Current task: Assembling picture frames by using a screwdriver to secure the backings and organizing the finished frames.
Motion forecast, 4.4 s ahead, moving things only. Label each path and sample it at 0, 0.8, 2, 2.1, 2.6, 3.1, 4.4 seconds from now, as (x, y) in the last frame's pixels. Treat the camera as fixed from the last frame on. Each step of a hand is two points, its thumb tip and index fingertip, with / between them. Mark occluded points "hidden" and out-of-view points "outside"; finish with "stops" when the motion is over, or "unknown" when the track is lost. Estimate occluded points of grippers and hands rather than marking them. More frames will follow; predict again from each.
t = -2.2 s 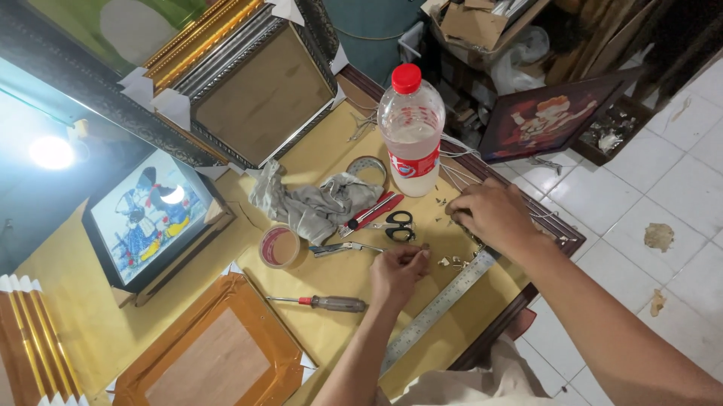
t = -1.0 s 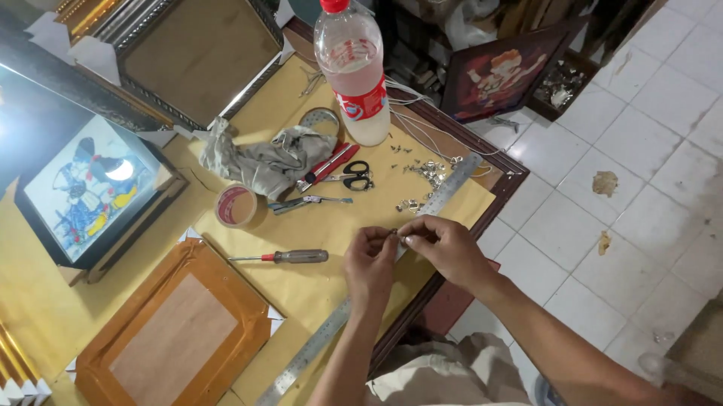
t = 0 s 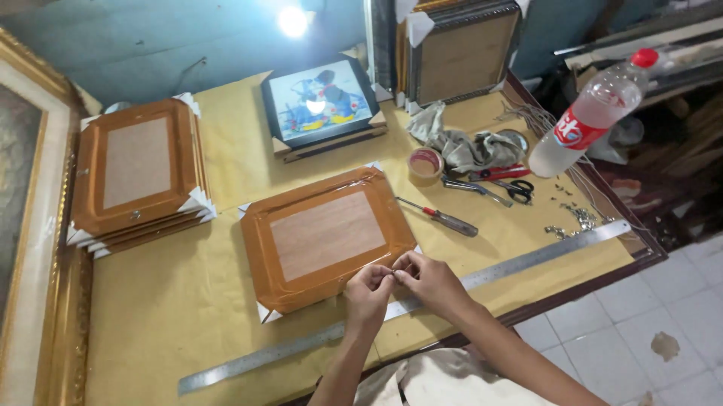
screwdriver with grey and red handle: (445, 219) (445, 219) (356, 246) (358, 247) (348, 249) (347, 250) (330, 263)
small metal hanger with screw: (392, 272) (313, 270) (326, 270) (327, 270) (327, 268) (328, 269) (332, 271)
left hand: (392, 275)/(395, 277) (312, 273)/(311, 269) (322, 273)/(322, 268) (323, 273)/(324, 268) (325, 271)/(325, 266) (324, 273)/(324, 267) (327, 271)/(332, 263)
right hand: (397, 276)/(397, 275) (405, 242)/(402, 224) (361, 255)/(349, 233) (362, 257)/(350, 234) (351, 260)/(342, 240) (347, 261)/(339, 242) (332, 262)/(332, 261)

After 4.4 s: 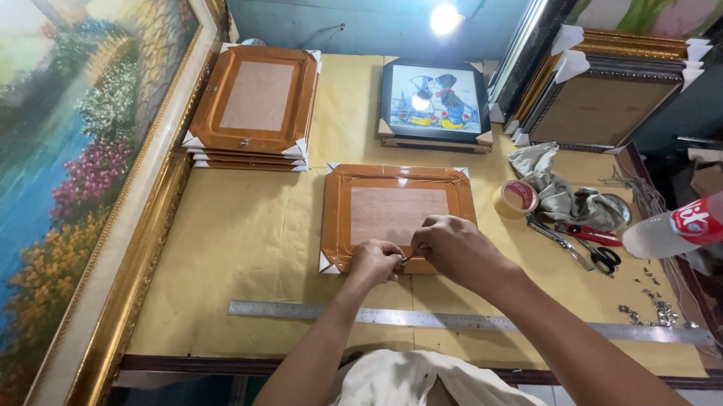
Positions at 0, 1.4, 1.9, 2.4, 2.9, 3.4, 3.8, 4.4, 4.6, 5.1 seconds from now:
screwdriver with grey and red handle: (416, 253) (439, 247) (423, 250) (422, 251) (423, 251) (427, 254) (425, 252) (435, 246) (427, 252) (426, 256)
left hand: (398, 258)/(403, 253) (401, 285)/(402, 273) (401, 287)/(403, 270) (399, 286)/(402, 272) (393, 279)/(403, 270) (397, 277)/(407, 269) stops
right hand: (420, 252)/(420, 252) (448, 235)/(464, 230) (429, 235)/(433, 237) (433, 235)/(430, 241) (431, 240)/(437, 250) (437, 246)/(426, 258) (425, 248)/(419, 232) (452, 247)/(423, 233) (436, 240)/(429, 247) (443, 254)/(433, 257)

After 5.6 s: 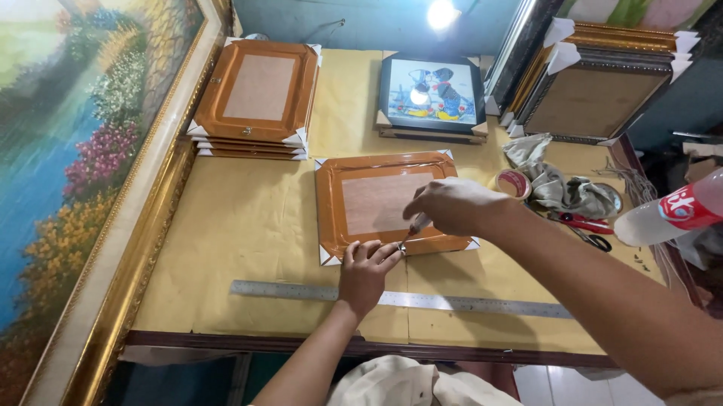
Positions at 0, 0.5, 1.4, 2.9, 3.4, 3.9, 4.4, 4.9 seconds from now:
screwdriver with grey and red handle: (417, 226) (413, 231) (415, 228) (417, 228) (416, 228) (405, 232) (400, 233) (407, 230)
right hand: (436, 220)/(412, 219) (413, 223)/(411, 205) (422, 208)/(426, 223) (437, 220)/(411, 220) (425, 222)/(413, 208) (406, 229)/(414, 214) (398, 220)/(396, 216) (420, 223)/(414, 228)

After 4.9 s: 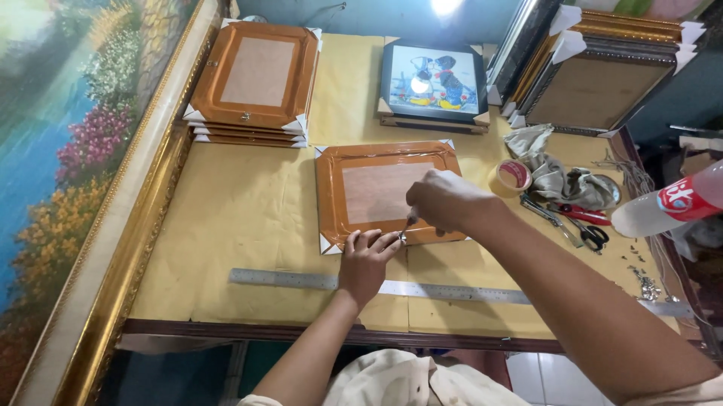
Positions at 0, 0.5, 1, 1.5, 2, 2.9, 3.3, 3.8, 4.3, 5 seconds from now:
right hand: (424, 212)/(418, 217) (409, 223)/(401, 230) (422, 212)/(408, 217) (428, 210)/(410, 209) (408, 220)/(427, 205) (417, 216)/(418, 219) (438, 218)/(418, 222) (408, 223)/(413, 214) (426, 211)/(428, 215) (423, 222)/(419, 201)

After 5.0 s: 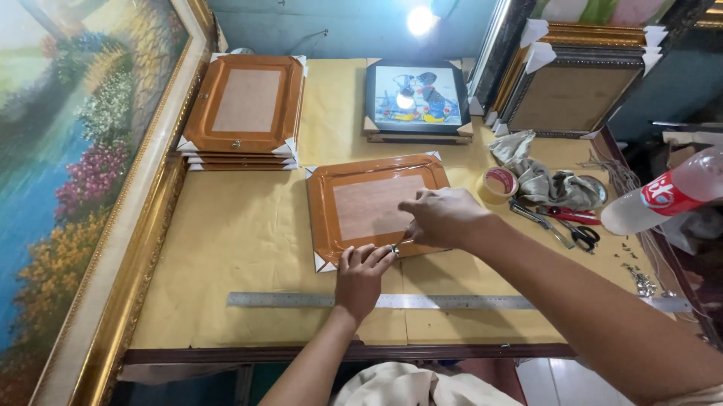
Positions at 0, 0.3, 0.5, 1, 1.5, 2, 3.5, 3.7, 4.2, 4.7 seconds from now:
right hand: (409, 233)/(405, 213) (412, 221)/(417, 231) (402, 232)/(406, 209) (416, 220)/(426, 223) (420, 236)/(416, 231) (415, 223)/(412, 239) (429, 224)/(394, 217) (413, 224)/(404, 227) (407, 227)/(396, 232) (420, 225)/(406, 232)

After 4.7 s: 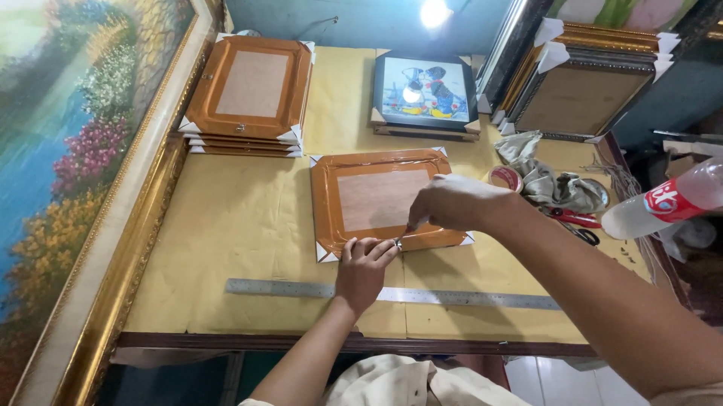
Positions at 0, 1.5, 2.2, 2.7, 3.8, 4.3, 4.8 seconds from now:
right hand: (428, 219)/(413, 225) (434, 224)/(437, 222) (408, 219)/(418, 211) (426, 220)/(422, 220) (407, 223)/(402, 225) (415, 222)/(406, 228) (428, 219)/(410, 227)

